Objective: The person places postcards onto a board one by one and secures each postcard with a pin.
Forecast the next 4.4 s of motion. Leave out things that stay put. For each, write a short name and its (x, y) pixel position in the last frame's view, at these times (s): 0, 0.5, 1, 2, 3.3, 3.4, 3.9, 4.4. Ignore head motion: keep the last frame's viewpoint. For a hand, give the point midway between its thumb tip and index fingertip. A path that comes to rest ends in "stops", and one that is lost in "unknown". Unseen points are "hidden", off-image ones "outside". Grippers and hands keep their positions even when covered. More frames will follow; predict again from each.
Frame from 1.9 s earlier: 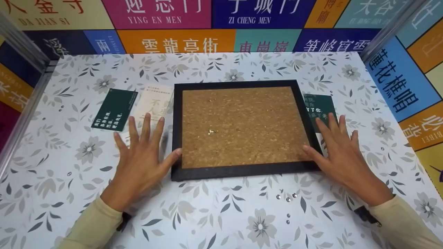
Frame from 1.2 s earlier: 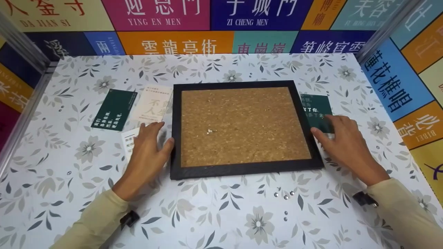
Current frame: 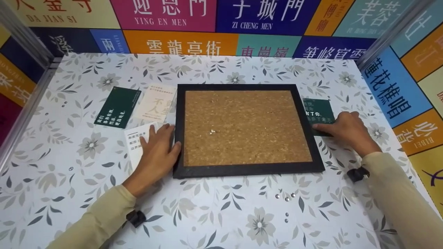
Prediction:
dark green postcard with white and grey text: (318, 116) (321, 118) (323, 117) (318, 108) (273, 115) (269, 115) (257, 114) (252, 112)
right hand: (327, 127) (330, 125) (340, 116) (334, 111) (291, 117) (288, 117) (276, 117) (269, 115)

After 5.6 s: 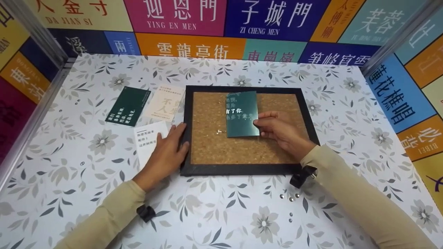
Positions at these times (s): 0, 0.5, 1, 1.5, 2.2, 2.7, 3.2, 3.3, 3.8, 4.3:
dark green postcard with white and grey text: (242, 114) (236, 113) (231, 111) (224, 111) (216, 111) (211, 112) stops
left hand: (191, 130) (190, 130) (190, 130) (190, 130) (190, 130) (191, 130) (190, 130) (190, 129) (193, 127) (198, 121)
right hand: (260, 118) (253, 117) (248, 113) (241, 113) (232, 111) (229, 114) (228, 115) (228, 114) (233, 117) (239, 122)

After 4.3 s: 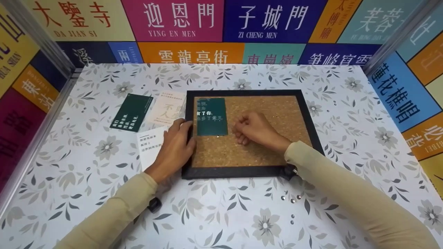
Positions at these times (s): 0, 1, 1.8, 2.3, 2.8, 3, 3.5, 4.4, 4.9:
silver thumbtack: (286, 192) (286, 192) (286, 192) (286, 192) (286, 192) (286, 192) (287, 192) (280, 177) (276, 163)
left hand: (198, 126) (208, 120) stops
right hand: (239, 125) (242, 130) (257, 147) (273, 164) (289, 180) (291, 183) (291, 190) (284, 173) (277, 158)

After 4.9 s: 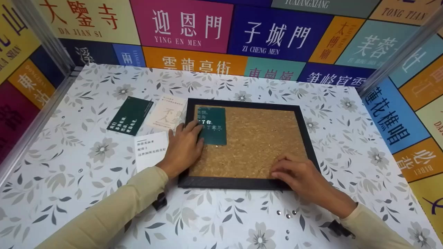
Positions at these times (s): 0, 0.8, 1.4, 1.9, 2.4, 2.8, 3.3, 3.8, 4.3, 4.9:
silver thumbtack: (273, 177) (263, 164) (260, 156) (255, 151) (251, 146) (249, 141) (249, 136) (248, 131) (244, 128) (243, 124)
right hand: (275, 172) (268, 160) (264, 153) (260, 148) (255, 142) (254, 137) (253, 132) (253, 127) (249, 124) (247, 122)

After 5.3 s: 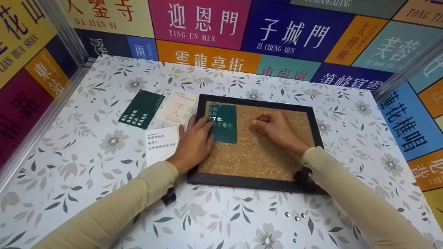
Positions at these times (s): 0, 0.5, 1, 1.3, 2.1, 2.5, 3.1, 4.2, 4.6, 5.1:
silver thumbtack: (252, 122) (248, 119) (245, 116) (244, 113) (239, 107) (237, 106) stops
right hand: (257, 118) (253, 115) (250, 113) (249, 112) (245, 108) (244, 105) (241, 102) (241, 104) (244, 102) (244, 103)

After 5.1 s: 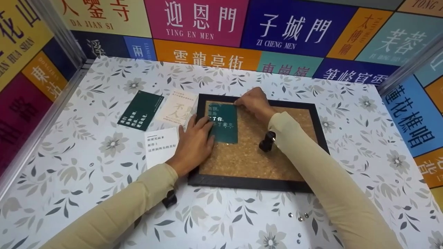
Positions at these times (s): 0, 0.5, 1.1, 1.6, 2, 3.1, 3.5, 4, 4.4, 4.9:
right hand: (245, 101) (244, 104) (238, 103) (239, 103) (240, 103) (299, 101) (307, 107) (316, 118) (325, 124) (328, 134)

